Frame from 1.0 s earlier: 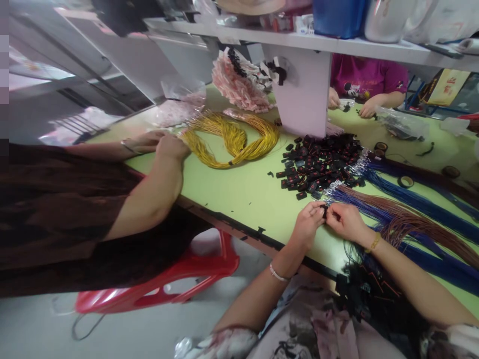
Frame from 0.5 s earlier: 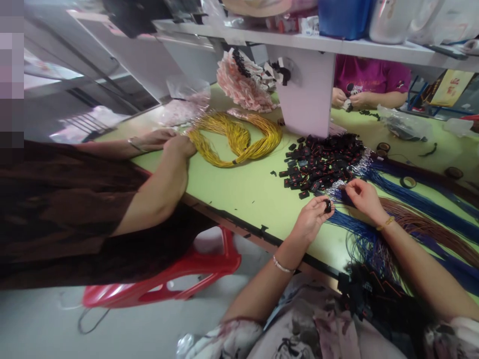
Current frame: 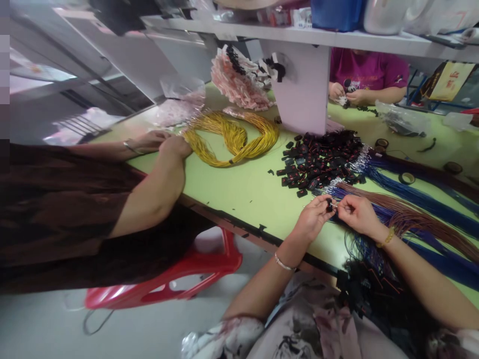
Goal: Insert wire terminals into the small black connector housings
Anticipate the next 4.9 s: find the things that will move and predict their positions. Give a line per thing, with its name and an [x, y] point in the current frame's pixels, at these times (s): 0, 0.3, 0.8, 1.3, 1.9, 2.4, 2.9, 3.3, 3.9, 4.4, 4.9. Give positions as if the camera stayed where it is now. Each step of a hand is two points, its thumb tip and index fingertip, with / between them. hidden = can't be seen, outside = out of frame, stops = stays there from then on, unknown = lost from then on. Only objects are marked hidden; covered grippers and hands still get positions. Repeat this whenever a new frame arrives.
brown wire with terminal: hidden hidden hidden hidden hidden hidden [358, 186] [343, 178] [343, 204] stops
right hand: [341, 210]/[344, 215] [340, 210]/[344, 215] [340, 210]/[342, 215] [339, 212]/[338, 215] [338, 211]/[339, 216] [358, 193]/[359, 195] [360, 187]/[360, 189] [346, 181]/[345, 183] [347, 206]/[349, 210] stops

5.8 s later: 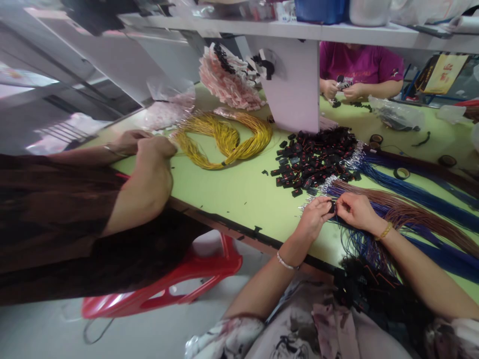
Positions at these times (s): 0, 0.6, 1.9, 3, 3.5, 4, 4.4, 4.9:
small black connector housing: hidden hidden hidden [303, 201] [321, 200] [325, 202] [324, 203] [324, 207]
blue wire with terminal: hidden hidden hidden [322, 198] [330, 200] [331, 202] [330, 202] [329, 207]
left hand: [332, 205]/[330, 201] [331, 202]/[329, 199] [381, 270]/[383, 265] [308, 205]/[307, 195] [322, 201]/[324, 192] [324, 203]/[328, 192] [324, 203]/[327, 192] [326, 206]/[326, 197]
right hand: [340, 207]/[340, 210] [351, 192]/[347, 190] [340, 209]/[341, 210] [326, 198]/[328, 203] [333, 205]/[334, 209] [335, 207]/[336, 211] [334, 208]/[334, 212] [331, 210]/[331, 215]

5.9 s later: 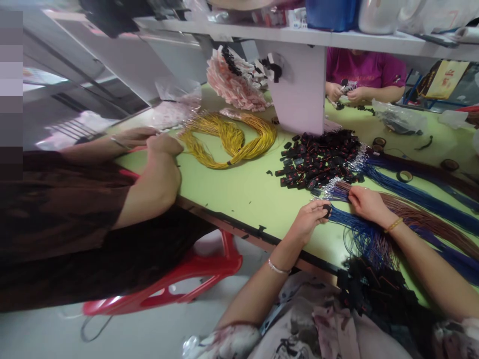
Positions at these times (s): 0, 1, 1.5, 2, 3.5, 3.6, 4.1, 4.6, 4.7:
small black connector housing: [326, 210] [331, 205] [331, 206] [333, 211] [332, 205] [332, 206] [334, 208] [336, 215] hidden
purple wire with terminal: [347, 193] [338, 204] [337, 205] [337, 210] hidden hidden hidden hidden hidden
left hand: [329, 210]/[330, 204] [331, 205]/[331, 197] [332, 206]/[332, 198] [336, 210]/[335, 202] [333, 206]/[333, 198] [333, 206]/[333, 198] [336, 208]/[336, 200] [343, 221]/[347, 211] [374, 273]/[391, 270]
right hand: [351, 197]/[351, 199] [341, 208]/[344, 214] [340, 209]/[343, 215] [338, 212]/[341, 219] [343, 207]/[344, 211] [343, 207]/[344, 210] [342, 207]/[343, 212] [347, 202]/[347, 210] [347, 200]/[345, 205]

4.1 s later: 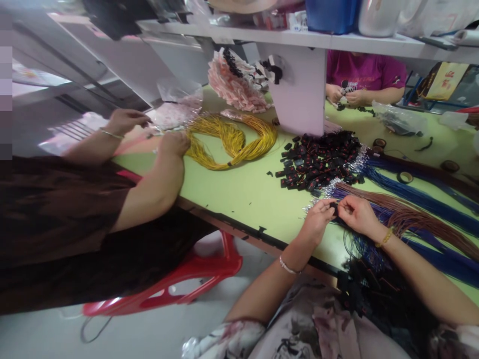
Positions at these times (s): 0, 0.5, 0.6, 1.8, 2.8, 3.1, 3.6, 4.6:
small black connector housing: hidden hidden hidden [310, 196] [321, 204] [323, 206] [326, 214] [328, 210]
blue wire with terminal: hidden hidden hidden [326, 200] [328, 204] [328, 206] [330, 212] [348, 227]
left hand: [337, 209]/[336, 201] [343, 223]/[348, 212] [374, 275]/[391, 272] [311, 193]/[312, 188] [321, 203]/[322, 196] [325, 205]/[323, 200] [329, 217]/[327, 211] [331, 208]/[330, 204]
right hand: [342, 209]/[343, 213] [347, 203]/[347, 211] [347, 201]/[346, 207] [330, 203]/[330, 207] [331, 209]/[334, 216] [330, 209]/[333, 217] [330, 221]/[334, 228] [333, 193]/[335, 197]

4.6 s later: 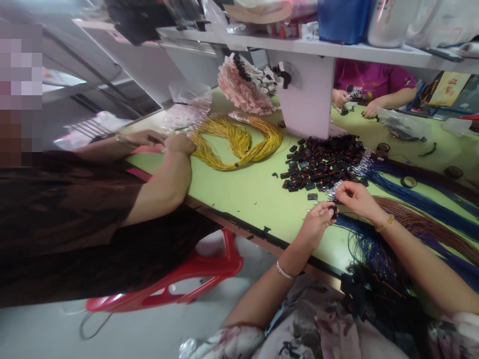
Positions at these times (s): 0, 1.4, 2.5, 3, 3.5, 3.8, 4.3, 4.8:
purple wire with terminal: [335, 195] [341, 214] hidden hidden hidden hidden hidden hidden
brown wire with terminal: hidden hidden [338, 197] [341, 208] [340, 211] [341, 212] hidden hidden
left hand: [335, 210]/[334, 207] [339, 214]/[336, 210] [336, 210]/[335, 206] [335, 209]/[335, 205] [337, 212]/[337, 208] [339, 212]/[338, 209] [397, 293]/[414, 292] [325, 204]/[331, 198]
right hand: [338, 196]/[339, 200] [343, 219]/[346, 226] [341, 198]/[341, 202] [345, 212]/[347, 215] [342, 214]/[342, 218] [343, 216]/[344, 220] [348, 208]/[347, 212] [342, 214]/[342, 218]

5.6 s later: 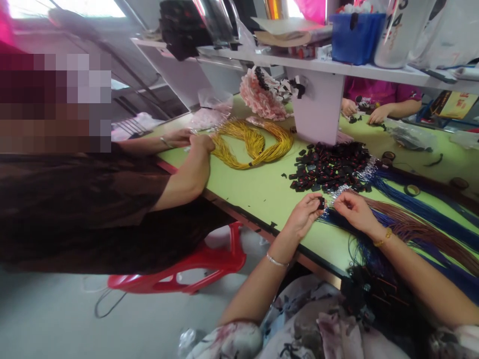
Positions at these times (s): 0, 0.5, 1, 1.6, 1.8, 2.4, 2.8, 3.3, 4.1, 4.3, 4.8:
small black connector housing: [321, 203] [329, 207] [332, 208] [334, 217] [332, 216] [335, 212] [336, 211] [336, 212] [342, 213] stops
blue wire with terminal: [333, 203] [337, 208] [337, 208] [338, 216] [350, 226] [352, 231] hidden hidden hidden hidden hidden
purple wire with terminal: hidden hidden hidden hidden hidden [341, 199] [343, 211] [342, 212] [359, 226] stops
left hand: [321, 201]/[320, 197] [329, 206]/[330, 200] [332, 207]/[331, 203] [337, 217]/[334, 215] [336, 216]/[333, 213] [337, 210]/[335, 208] [336, 209]/[336, 206] [337, 211]/[335, 207] [346, 210]/[341, 209] stops
right hand: [336, 206]/[337, 210] [340, 212]/[343, 218] [341, 213]/[343, 220] [341, 217]/[343, 225] [352, 205]/[353, 206] [346, 200]/[347, 204] [346, 215]/[348, 218] [345, 216]/[347, 220] [356, 200]/[356, 203] [356, 199]/[356, 201] [355, 194]/[355, 198]

